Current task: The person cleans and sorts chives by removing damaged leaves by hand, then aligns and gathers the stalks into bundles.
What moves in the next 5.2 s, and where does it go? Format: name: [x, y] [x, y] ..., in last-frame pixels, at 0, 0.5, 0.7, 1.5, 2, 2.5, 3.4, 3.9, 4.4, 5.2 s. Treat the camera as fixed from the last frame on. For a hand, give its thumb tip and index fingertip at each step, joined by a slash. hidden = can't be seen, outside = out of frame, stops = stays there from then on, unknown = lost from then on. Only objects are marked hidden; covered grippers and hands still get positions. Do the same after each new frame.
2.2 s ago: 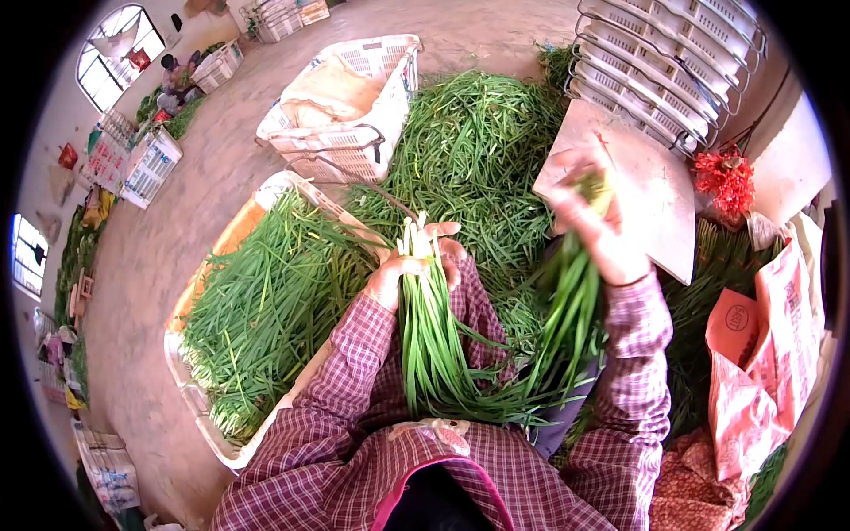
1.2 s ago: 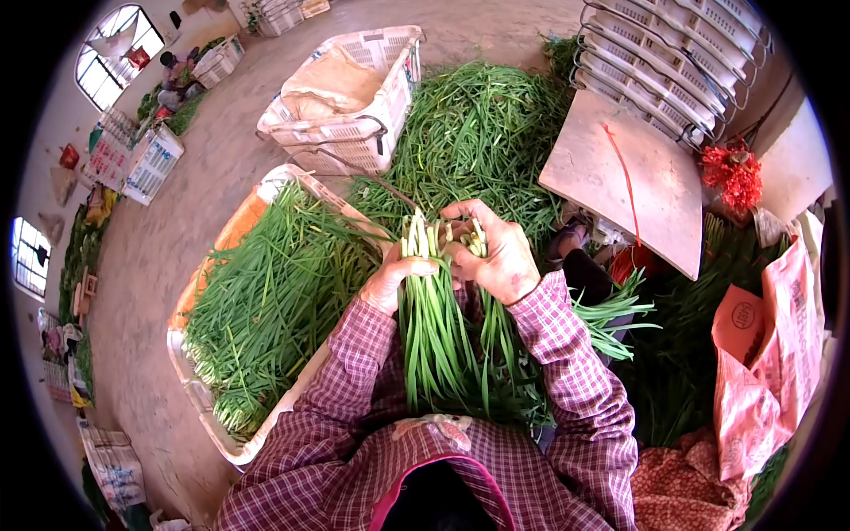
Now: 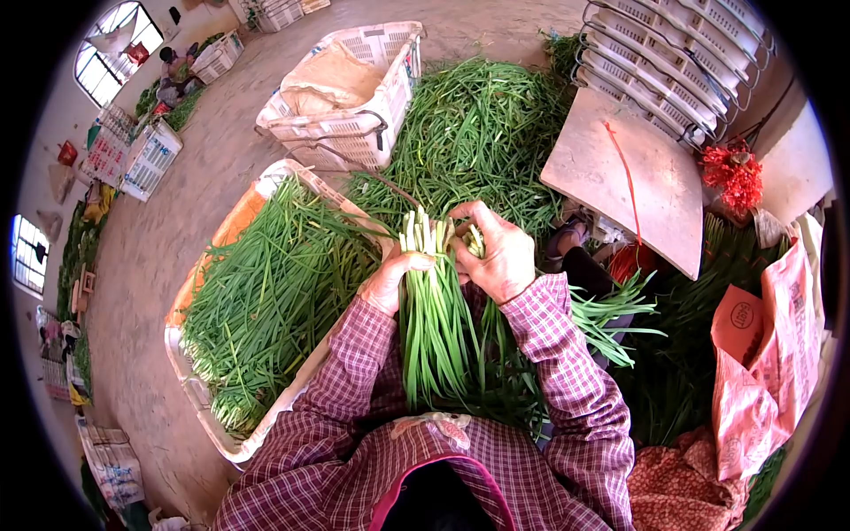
neat bundle of cleaned chives: [430, 316] [429, 316] [429, 316] [431, 314] [432, 315] [431, 315] [428, 314] [427, 316] [423, 312] [468, 306]
small handful of chives: [497, 329] [502, 332] [502, 332] [524, 324] [520, 332] [507, 332] [523, 327] [499, 340] [517, 320] hidden
left hand: [426, 261]/[441, 228] [426, 258]/[445, 236] [423, 257]/[443, 233] [438, 262]/[453, 228] [433, 262]/[448, 224] [433, 266]/[445, 225] [426, 266]/[448, 229] [425, 267]/[439, 229] [420, 262]/[443, 229] [458, 239]/[459, 213]
right hand: [459, 243]/[461, 217] [461, 242]/[459, 224] [464, 248]/[462, 234] [481, 231]/[484, 223] [463, 252]/[463, 231] [457, 260]/[455, 245] [472, 238]/[482, 226] [445, 261]/[450, 254] [472, 259]/[469, 254] [455, 195]/[463, 165]

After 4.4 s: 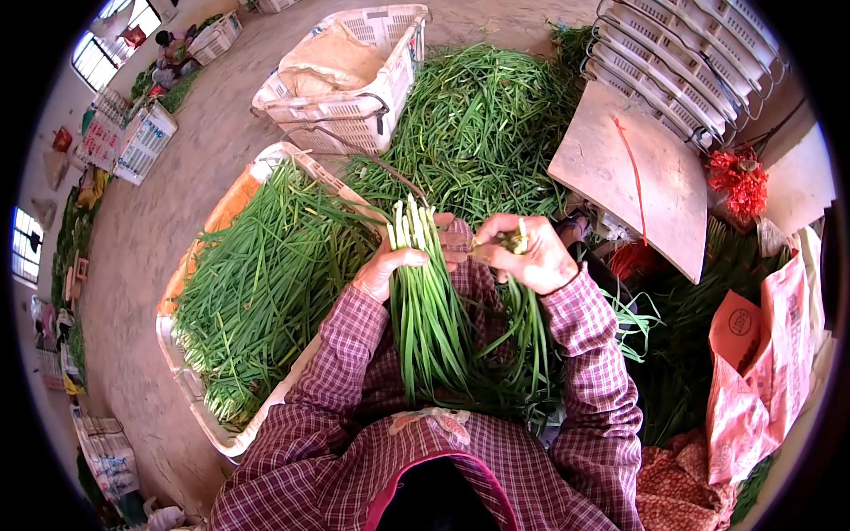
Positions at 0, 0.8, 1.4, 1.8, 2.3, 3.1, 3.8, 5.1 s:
neat bundle of cleaned chives: [426, 309] [477, 307] [471, 348] [479, 362] [462, 281] [304, 89] [382, 275] [391, 285]
left hand: [426, 257]/[450, 222] [469, 235]/[469, 207] [458, 297]/[466, 242] [478, 318]/[492, 248] [429, 154]/[447, 120] [201, 4]/outside [481, 341]/[485, 334] [487, 362]/[481, 357]
right hand: [482, 256]/[478, 251] [469, 188]/[478, 156] [437, 265]/[424, 244] [439, 272]/[431, 250] [467, 274]/[482, 145] [550, 203]/[560, 197] [532, 266]/[527, 257] [401, 213]/[411, 207]

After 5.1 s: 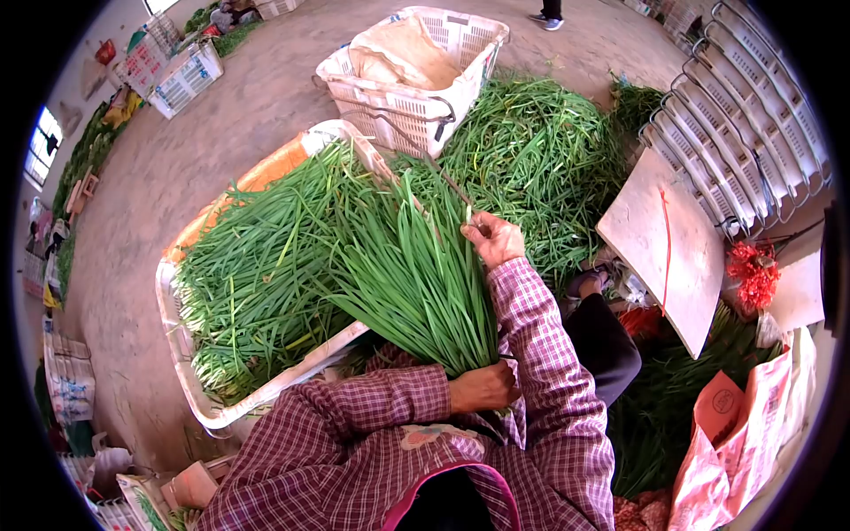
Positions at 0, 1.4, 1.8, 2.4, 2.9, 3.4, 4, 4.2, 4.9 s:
neat bundle of cleaned chives: [429, 299] [433, 307] [433, 309] [432, 308] [431, 307] [433, 307] [614, 286] [743, 315] [737, 271]
left hand: [503, 392]/[500, 387] [505, 404]/[496, 401] [499, 403]/[490, 404] [501, 404]/[492, 403] [504, 402]/[492, 396] [508, 410]/[511, 401] [718, 270]/[713, 235] [766, 352]/[794, 329] [728, 237]/[728, 223]
right hand: [461, 233]/[471, 229] [490, 193]/[497, 190] [462, 233]/[462, 221] [466, 237]/[466, 227] [478, 231]/[480, 230] [519, 235]/[533, 199] [603, 382]/[660, 193] [699, 312]/[689, 186] [726, 281]/[744, 252]

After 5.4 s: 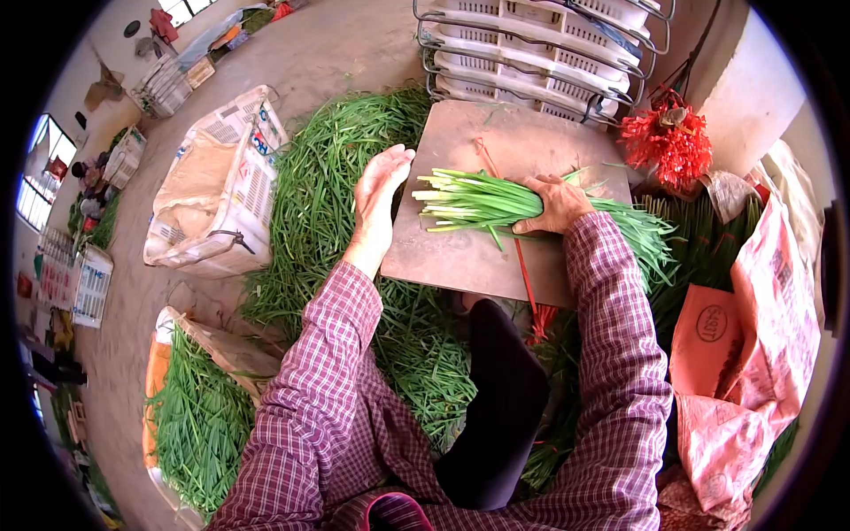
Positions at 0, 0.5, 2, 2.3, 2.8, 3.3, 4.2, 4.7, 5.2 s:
left hand: [405, 165]/[405, 151] [489, 227]/[495, 218] [461, 190]/[459, 185] [414, 173]/[414, 164] [428, 179]/[427, 180] [446, 192]/[440, 192] [448, 205]/[445, 202] [413, 178]/[415, 179] [441, 221]/[434, 207]
right hand: [518, 233]/[513, 181] [515, 228]/[520, 185] [508, 248]/[507, 171] [507, 246]/[512, 175] [505, 245]/[513, 175] [504, 242]/[513, 176] stops

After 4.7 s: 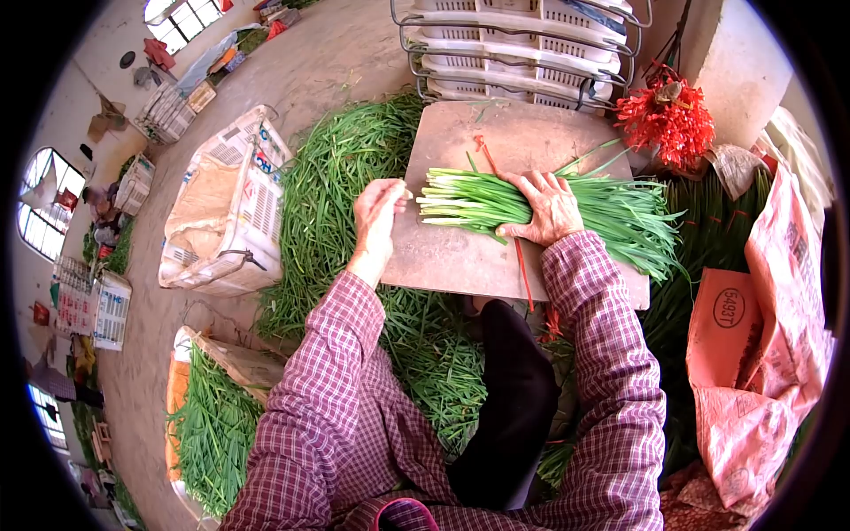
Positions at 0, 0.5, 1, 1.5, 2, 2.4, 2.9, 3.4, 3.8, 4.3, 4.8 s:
large loose bunch of unsorted chives: hidden hidden hidden hidden [240, 390] [240, 390] [232, 387] [217, 385] [202, 403] [207, 403] [199, 405]
left hand: [400, 185]/[403, 186] [433, 225]/[426, 212] [370, 420]/[359, 423] [199, 454]/[192, 447] [207, 384]/[183, 367] [211, 392]/[193, 375] [204, 391]/[182, 367] [191, 395]/[181, 383] [181, 417]/[172, 406] [178, 420]/[171, 412] [188, 423]/[175, 408]
right hand: [500, 236]/[505, 174] [500, 235]/[505, 174] [512, 223]/[510, 168] [488, 235]/[462, 177] [377, 403]/[369, 368] [353, 400]/[344, 377] [360, 397]/[352, 375] [360, 399]/[355, 377] [241, 391]/[237, 362] [205, 355]/[218, 342] [182, 356]/[186, 344]

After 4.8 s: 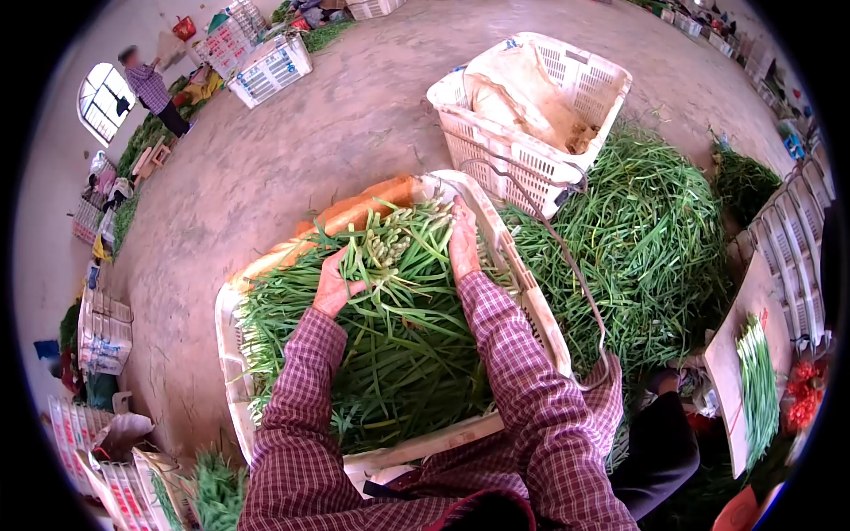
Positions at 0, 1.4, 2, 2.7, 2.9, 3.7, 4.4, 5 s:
large loose bunch of unsorted chives: [401, 268] [385, 266] [379, 269] [390, 265] [369, 254] [514, 405] [637, 430] [656, 421]
left hand: [377, 281]/[369, 246] [342, 246]/[357, 232] [355, 271]/[348, 250] [365, 244]/[377, 234] [344, 220]/[335, 180] [426, 312]/[446, 250] [676, 413]/[689, 373] [699, 404]/[706, 395]
right hand: [453, 207]/[456, 196] [459, 219]/[446, 210] [475, 220]/[468, 225] [429, 226]/[412, 216] [420, 185]/[394, 174] [495, 353]/[517, 164] [671, 477]/[668, 430] [630, 503]/[630, 481]

